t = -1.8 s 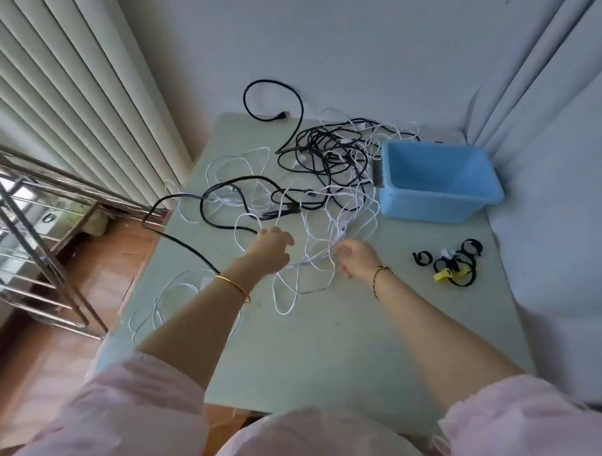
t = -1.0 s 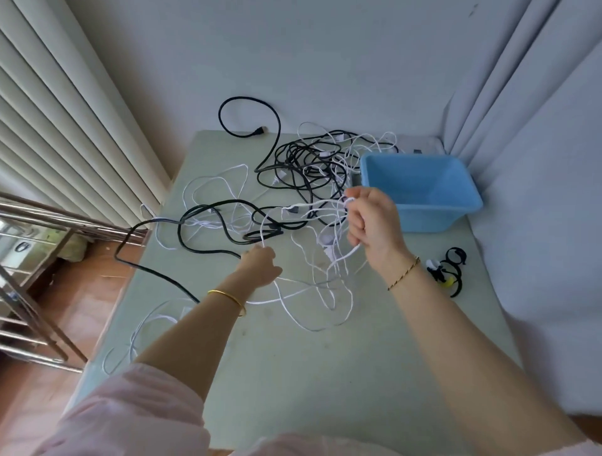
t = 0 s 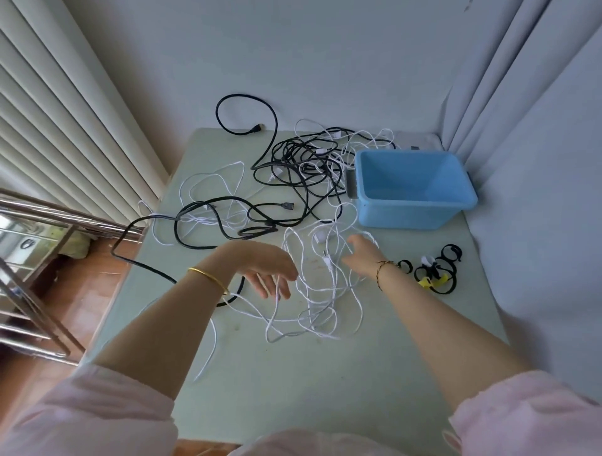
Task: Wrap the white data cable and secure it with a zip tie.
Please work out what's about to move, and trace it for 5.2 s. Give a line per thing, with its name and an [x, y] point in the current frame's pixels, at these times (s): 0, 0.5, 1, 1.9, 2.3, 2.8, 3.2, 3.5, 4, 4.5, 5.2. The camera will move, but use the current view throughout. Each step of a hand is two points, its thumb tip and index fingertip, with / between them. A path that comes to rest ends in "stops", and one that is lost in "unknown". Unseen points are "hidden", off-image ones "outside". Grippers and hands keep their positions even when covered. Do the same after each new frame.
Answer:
white data cable with plug: [318, 282] [312, 289] [317, 299] [323, 295] [315, 290] [315, 291] [315, 289] [317, 293] stops
left hand: [292, 275]/[294, 271] [290, 227]/[272, 205] [292, 228]/[306, 232] [328, 221]/[334, 227] [306, 190]/[316, 165] [331, 190]/[333, 207] [327, 153]/[336, 130] [303, 168]/[293, 138] [334, 175]/[353, 198] [306, 126]/[331, 131] [312, 112]/[340, 121]
right hand: [344, 256]/[347, 241] [326, 287]/[319, 283] [347, 257]/[348, 238] [340, 152]/[331, 152] [339, 179]/[327, 182] [372, 170]/[373, 155] [308, 232]/[304, 239] [321, 247]/[323, 250] [349, 169]/[351, 171] [323, 244]/[320, 242] [344, 203]/[342, 172]

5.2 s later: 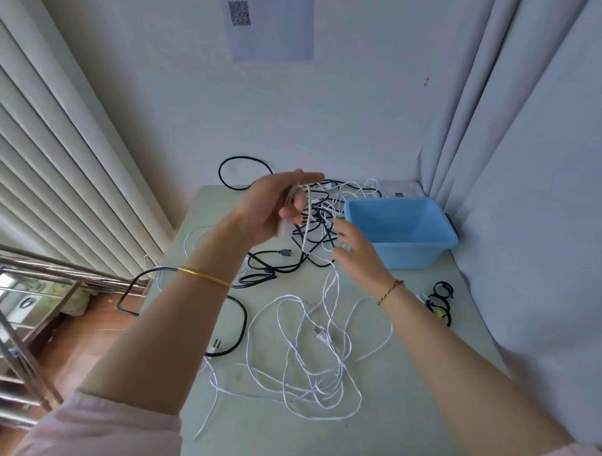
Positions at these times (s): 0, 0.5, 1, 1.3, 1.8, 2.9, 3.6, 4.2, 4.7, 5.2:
white data cable with plug: [318, 331] [314, 330] [318, 333] [319, 334] [306, 321] [313, 321] [314, 319] [314, 313] [321, 315] [320, 314]
left hand: [300, 175]/[324, 182] [304, 193]/[314, 180] [301, 217]/[307, 214] [322, 211]/[342, 232] [287, 183]/[287, 167] [283, 188]/[298, 182] [323, 210]/[339, 236] [282, 185]/[291, 181] [331, 215]/[337, 238] [274, 173]/[299, 183]
right hand: [335, 248]/[331, 221] [305, 246]/[294, 255] [325, 232]/[325, 238] [340, 205]/[339, 209] [305, 287]/[309, 303] [301, 283]/[293, 293] [338, 206]/[333, 205] [307, 256]/[296, 267] [341, 206]/[333, 207] [333, 262]/[329, 271]

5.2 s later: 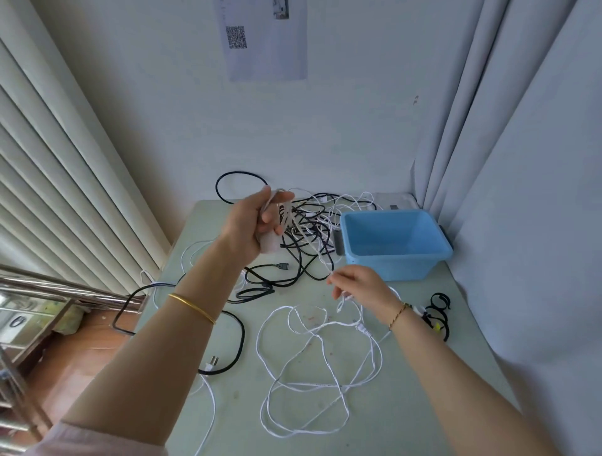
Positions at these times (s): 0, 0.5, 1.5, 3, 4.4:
white data cable with plug: [318, 329] [318, 330] [312, 331] [313, 317] [334, 287]
left hand: [271, 190]/[295, 199] [268, 175]/[291, 186] [285, 209]/[293, 205] [259, 202]/[267, 208] [306, 244]/[303, 255]
right hand: [330, 276]/[326, 284] [357, 350]/[352, 337] [306, 291]/[301, 294] [307, 300]/[307, 312] [324, 245]/[323, 250]

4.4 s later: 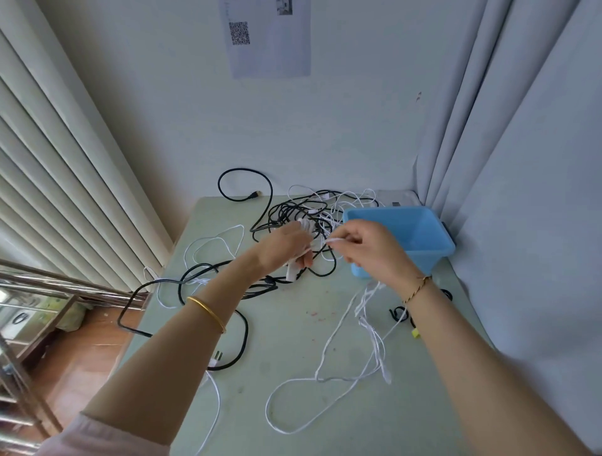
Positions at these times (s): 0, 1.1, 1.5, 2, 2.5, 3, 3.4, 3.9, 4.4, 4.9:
white data cable with plug: [339, 282] [280, 250] [301, 234] [292, 240] [317, 246] [290, 243] [302, 248] [302, 249] [289, 227] [269, 207]
left hand: [311, 239]/[308, 250] [248, 159]/[250, 150] [298, 183]/[313, 178] [291, 195]/[299, 198] [322, 223]/[326, 239] [277, 189]/[274, 189] [296, 247]/[295, 255] [297, 219]/[290, 229] [264, 196]/[262, 203] [245, 170]/[243, 180]
right hand: [329, 241]/[328, 245] [355, 334]/[343, 340] [302, 234]/[301, 238] [294, 260]/[293, 271] [338, 215]/[328, 216] [300, 299]/[297, 296] [318, 234]/[324, 244] [323, 271]/[327, 280] [339, 290]/[329, 288] [361, 322]/[362, 333]

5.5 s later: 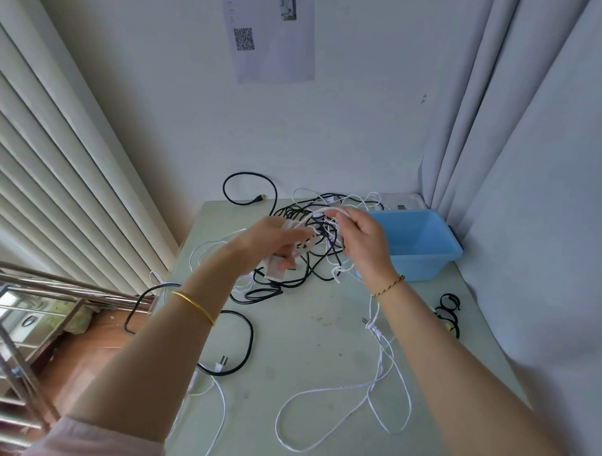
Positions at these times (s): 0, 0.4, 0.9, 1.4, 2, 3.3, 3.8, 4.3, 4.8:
white data cable with plug: [301, 240] [305, 232] [278, 229] [299, 247] [306, 233] [316, 247] [290, 232] [310, 246] [299, 222]
left hand: [311, 229]/[297, 240] [302, 195]/[304, 207] [273, 198]/[275, 195] [298, 242]/[291, 250] [305, 194]/[319, 210] [324, 223]/[315, 232] [301, 207]/[304, 208] [331, 246]/[317, 257] [294, 184]/[305, 193]
right hand: [339, 212]/[324, 209] [320, 248]/[311, 259] [307, 281]/[310, 284] [363, 213]/[365, 196] [327, 248]/[320, 256] [339, 226]/[335, 239] [304, 285]/[307, 296] [328, 232]/[329, 235] [326, 274]/[319, 278]

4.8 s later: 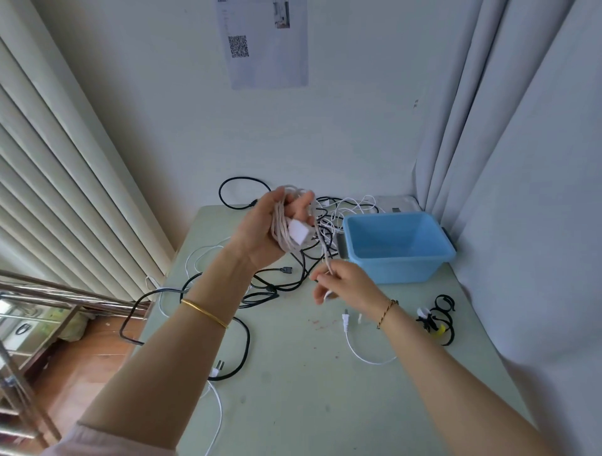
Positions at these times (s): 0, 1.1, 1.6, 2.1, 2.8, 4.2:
white data cable with plug: [293, 226] [285, 234] [280, 232] [299, 244] [302, 226] [280, 236]
left hand: [287, 188]/[298, 197] [278, 229]/[277, 241] [277, 225]/[274, 238] [303, 252]/[296, 255] [297, 193]/[304, 197] [281, 207]/[279, 211]
right hand: [321, 277]/[314, 280] [357, 254]/[344, 247] [363, 295]/[353, 286] [329, 225]/[325, 227] [319, 267]/[312, 281] [335, 284]/[333, 298]

